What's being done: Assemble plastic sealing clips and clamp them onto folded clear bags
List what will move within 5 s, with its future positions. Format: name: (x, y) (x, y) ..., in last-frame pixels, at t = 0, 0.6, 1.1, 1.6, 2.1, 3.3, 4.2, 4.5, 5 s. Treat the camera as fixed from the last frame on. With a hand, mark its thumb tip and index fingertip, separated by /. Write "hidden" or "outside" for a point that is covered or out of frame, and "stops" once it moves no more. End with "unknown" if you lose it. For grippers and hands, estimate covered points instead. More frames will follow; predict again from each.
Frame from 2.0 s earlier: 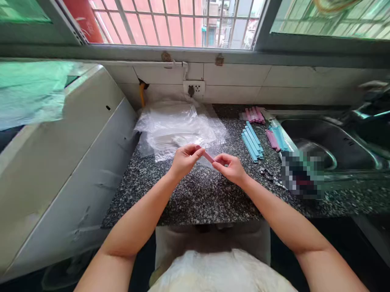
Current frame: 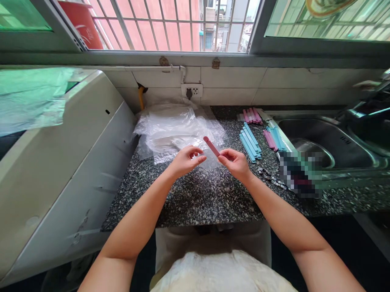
pink sealing clip: (211, 147) (203, 152) (200, 149) (201, 148) (206, 153) (211, 158) (226, 150) (238, 136) (257, 106)
small clear plastic bag: (210, 160) (202, 161) (201, 159) (201, 159) (204, 161) (210, 164) (222, 157) (234, 146) (249, 120)
left hand: (205, 157)/(203, 157) (201, 150)/(198, 150) (198, 147)/(194, 149) (198, 147)/(195, 149) (204, 151)/(200, 151) (212, 159)/(206, 161) (226, 150)/(222, 150) (235, 149)/(231, 148) (243, 123)/(240, 127)
right hand: (216, 157)/(218, 158) (209, 166)/(210, 162) (208, 166)/(211, 169) (209, 165)/(211, 165) (215, 160)/(216, 153) (220, 156)/(220, 161) (230, 154)/(230, 155) (246, 144)/(245, 146) (260, 118)/(260, 118)

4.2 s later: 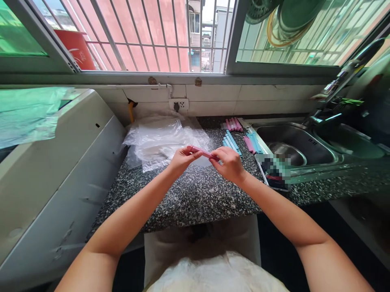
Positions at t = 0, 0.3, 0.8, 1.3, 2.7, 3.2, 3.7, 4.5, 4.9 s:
pink sealing clip: (204, 153) (215, 142) (232, 116) (240, 107) (234, 119) (235, 120) stops
small clear plastic bag: (203, 161) (214, 151) (227, 128) (233, 114) (230, 123) stops
left hand: (204, 153)/(202, 154) (214, 153)/(212, 153) (222, 131)/(220, 135) (228, 115)/(228, 118) (224, 122)/(224, 125) (225, 124)/(224, 125) (225, 125)/(224, 126) (224, 124)/(223, 127) (220, 118)/(220, 121)
right hand: (210, 158)/(210, 158) (223, 148)/(222, 150) (235, 126)/(236, 126) (241, 113)/(242, 115) (236, 123)/(237, 123) unknown

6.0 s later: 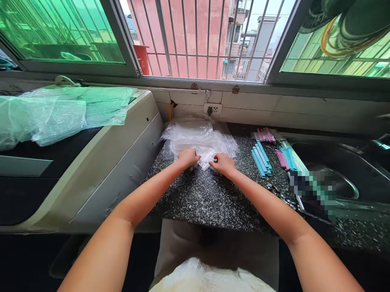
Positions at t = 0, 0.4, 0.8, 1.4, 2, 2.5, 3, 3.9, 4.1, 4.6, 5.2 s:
small clear plastic bag: (205, 159) (206, 160) (209, 162) (222, 158) (224, 160) (227, 166) (222, 179) stops
left hand: (199, 157)/(196, 158) (201, 156)/(200, 158) (204, 154)/(202, 155) (219, 157)/(215, 158) (218, 156)/(213, 158) (221, 174)/(217, 175) (227, 168)/(223, 169) (226, 168)/(224, 172) (225, 168)/(223, 171) (224, 167)/(222, 171) (222, 167)/(220, 170)
right hand: (209, 162)/(213, 159) (210, 160)/(212, 159) (215, 161)/(214, 159) (231, 162)/(230, 159) (233, 165)/(232, 164) (235, 162)/(233, 165) (228, 170)/(227, 174) stops

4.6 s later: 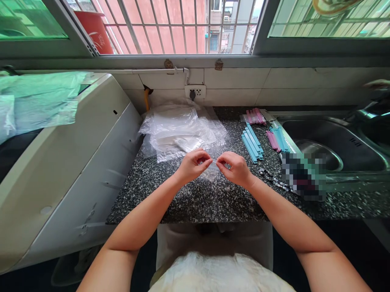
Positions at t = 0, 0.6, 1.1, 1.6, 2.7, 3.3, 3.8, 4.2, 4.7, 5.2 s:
left hand: (212, 160)/(210, 164) (210, 159)/(209, 163) (207, 157)/(205, 160) (206, 155)/(204, 159) (207, 154)/(204, 159) (210, 158)/(207, 161) (212, 160)/(209, 163) stops

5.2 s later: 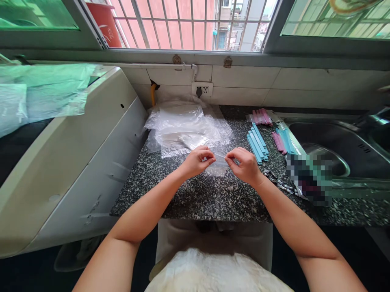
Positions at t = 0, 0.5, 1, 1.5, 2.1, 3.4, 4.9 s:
small clear plastic bag: (218, 165) (221, 162) (225, 157) (216, 166) (216, 167) (213, 161) (209, 155)
left hand: (214, 159)/(213, 162) (216, 161)/(213, 165) (216, 161)/(211, 167) (217, 155)/(214, 155) (216, 155)/(213, 161) (211, 149)/(207, 155) (205, 142)/(201, 148)
right hand: (227, 157)/(227, 162) (229, 153)/(230, 159) (237, 148)/(237, 153) (226, 156)/(227, 161) (223, 158)/(225, 162) (221, 159)/(223, 165) (216, 164)/(219, 169)

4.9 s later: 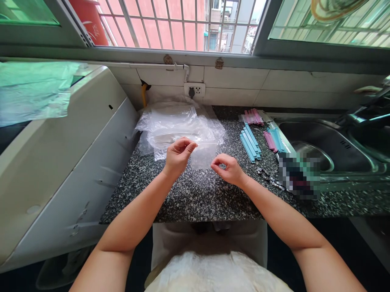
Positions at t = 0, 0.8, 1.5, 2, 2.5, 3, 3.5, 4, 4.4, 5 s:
small clear plastic bag: (204, 156) (200, 150) (200, 151) (200, 150) (199, 151) (199, 153) (198, 154) (199, 159) (201, 162) (203, 164)
pink sealing clip: (268, 140) (262, 137) (260, 136) (258, 135) (258, 134) (238, 124) (206, 141) (205, 151) stops
left hand: (199, 143)/(195, 149) (196, 145)/(192, 145) (196, 146)/(194, 146) (196, 145)/(194, 146) (194, 145)/(192, 146) (196, 146)/(193, 148) (196, 147)/(194, 149) (200, 150)/(197, 151) (202, 153)/(201, 153) (202, 155)/(201, 153)
right hand: (211, 165)/(214, 169) (251, 137)/(250, 139) (263, 138)/(265, 138) (260, 137)/(264, 138) (260, 133)/(266, 136) (242, 130)/(241, 132) (216, 149)/(217, 150) (214, 156)/(214, 157) (214, 157)/(214, 158) (214, 157)/(212, 155)

